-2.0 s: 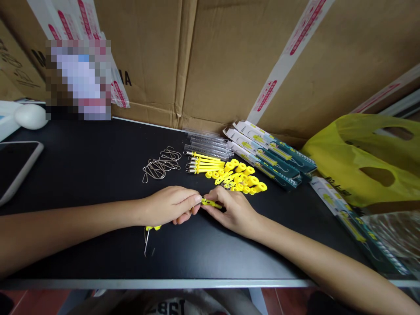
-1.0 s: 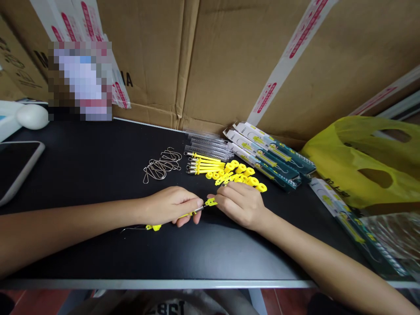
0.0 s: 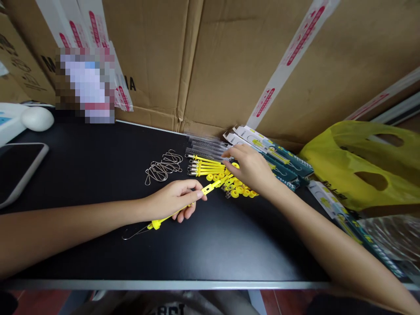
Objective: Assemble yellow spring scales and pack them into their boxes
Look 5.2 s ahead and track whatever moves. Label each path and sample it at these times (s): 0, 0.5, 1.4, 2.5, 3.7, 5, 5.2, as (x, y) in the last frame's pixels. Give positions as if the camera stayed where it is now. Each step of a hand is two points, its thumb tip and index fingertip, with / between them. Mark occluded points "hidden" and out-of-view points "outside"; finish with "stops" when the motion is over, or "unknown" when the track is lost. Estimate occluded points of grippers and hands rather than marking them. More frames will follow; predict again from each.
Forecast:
clear plastic scale tube: hidden hidden hidden hidden (251, 155) (242, 164) (239, 166)
left hand: (204, 193)/(203, 201) (203, 190)/(202, 199) (205, 191)/(202, 199) (203, 191)/(201, 199) (201, 186)/(198, 195) (204, 192)/(198, 185) (205, 195)/(203, 173)
right hand: (225, 161)/(224, 159) (218, 160)/(219, 156) (218, 160)/(217, 155) (189, 152)/(189, 147) (229, 167)/(228, 153) (218, 184)/(218, 171) (213, 188)/(212, 176)

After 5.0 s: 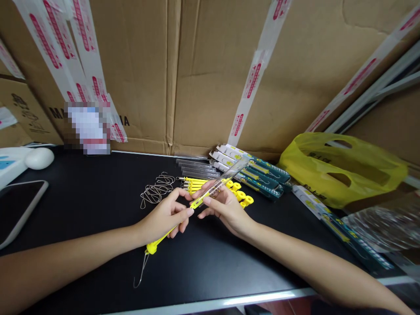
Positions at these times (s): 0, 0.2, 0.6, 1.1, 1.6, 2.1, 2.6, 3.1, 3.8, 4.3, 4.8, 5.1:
yellow spring scale rod with hook: (176, 226) (176, 226) (180, 224) (184, 220) (192, 208) (194, 207) (196, 207) (197, 205) (215, 183) (214, 185) stops
clear plastic scale tube: (223, 180) (221, 182) (217, 190) (223, 187) (227, 174) (222, 175) (221, 180) (223, 183) (241, 160) (238, 162) (221, 176) (218, 181)
left hand: (195, 209)/(191, 203) (196, 212)/(194, 192) (198, 221)/(189, 182) (196, 223)/(191, 182) (195, 210)/(188, 200) (194, 212)/(187, 202) (195, 211)/(187, 201) (196, 210)/(188, 201) (196, 212)/(192, 209) (194, 205)/(193, 212) stops
right hand: (205, 199)/(205, 188) (202, 204)/(200, 193) (198, 214)/(196, 200) (202, 210)/(200, 197) (207, 192)/(208, 182) (206, 194)/(204, 185) (201, 202)/(202, 193) (201, 203)/(200, 195) (220, 175)/(219, 170) (218, 177)/(217, 172) (208, 190)/(204, 187) (205, 195)/(201, 191)

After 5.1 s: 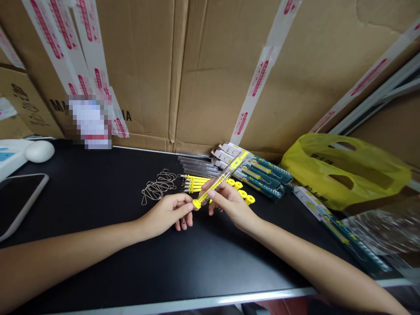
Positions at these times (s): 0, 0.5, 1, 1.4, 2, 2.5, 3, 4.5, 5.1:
yellow spring scale rod with hook: (215, 185) (217, 186) (219, 188) (217, 190) (215, 194) (203, 181) (203, 187) (199, 184) (198, 184)
clear plastic scale tube: (221, 179) (221, 181) (222, 185) (220, 189) (217, 193) (205, 180) (205, 187) (199, 184) (198, 184)
left hand: (198, 204)/(196, 211) (197, 205)/(196, 211) (196, 204)/(195, 213) (194, 201)/(192, 214) (191, 197)/(189, 217) (183, 186)/(181, 204) (183, 187)/(179, 204) (172, 182)/(168, 199) (172, 182)/(168, 199)
right hand: (208, 192)/(204, 189) (205, 196)/(203, 192) (205, 198)/(203, 194) (202, 199)/(199, 195) (198, 204)/(196, 199) (233, 192)/(234, 194) (226, 211)/(219, 209) (240, 179)/(241, 175) (240, 175)/(241, 173)

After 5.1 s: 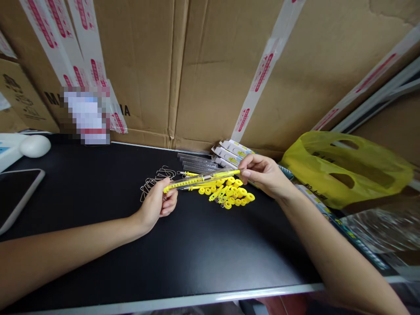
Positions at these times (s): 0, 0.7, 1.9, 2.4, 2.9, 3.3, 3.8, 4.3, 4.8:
right hand: (241, 173)/(242, 170) (235, 177)/(236, 171) (221, 182)/(216, 176) (231, 173)/(232, 168) (247, 167)/(247, 162) (242, 170)/(242, 164) (243, 170)/(241, 164) (244, 169)/(243, 169) (244, 170)/(242, 171)

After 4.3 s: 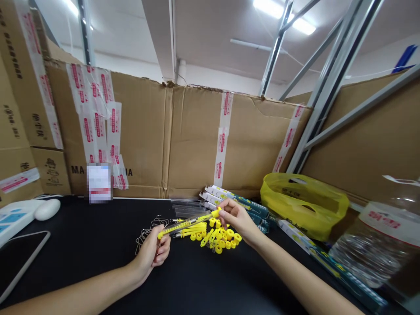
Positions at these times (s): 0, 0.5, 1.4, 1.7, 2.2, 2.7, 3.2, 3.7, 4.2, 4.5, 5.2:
right hand: (219, 211)/(220, 211) (218, 211)/(220, 212) (217, 214)/(217, 210) (217, 215)/(216, 207) (218, 216)/(215, 209) (219, 210)/(223, 216) (217, 210)/(222, 222) (218, 215)/(218, 211) (218, 215)/(219, 215) (218, 210)/(217, 212) (219, 217)/(216, 211)

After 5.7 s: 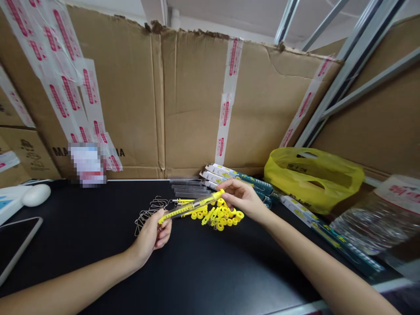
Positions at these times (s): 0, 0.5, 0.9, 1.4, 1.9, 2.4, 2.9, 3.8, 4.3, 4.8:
left hand: (167, 208)/(164, 228) (166, 209)/(164, 228) (168, 210)/(164, 229) (166, 208)/(164, 228) (170, 208)/(172, 227) (169, 207)/(176, 223) (166, 204)/(168, 219) (167, 202)/(166, 218) stops
right hand: (221, 194)/(218, 190) (221, 191)/(220, 192) (217, 197)/(222, 202) (219, 196)/(217, 192) (219, 193)/(222, 197) (220, 197)/(220, 193) (216, 201)/(217, 195) (226, 209)/(216, 192) (234, 221)/(229, 218) (234, 222)/(231, 221)

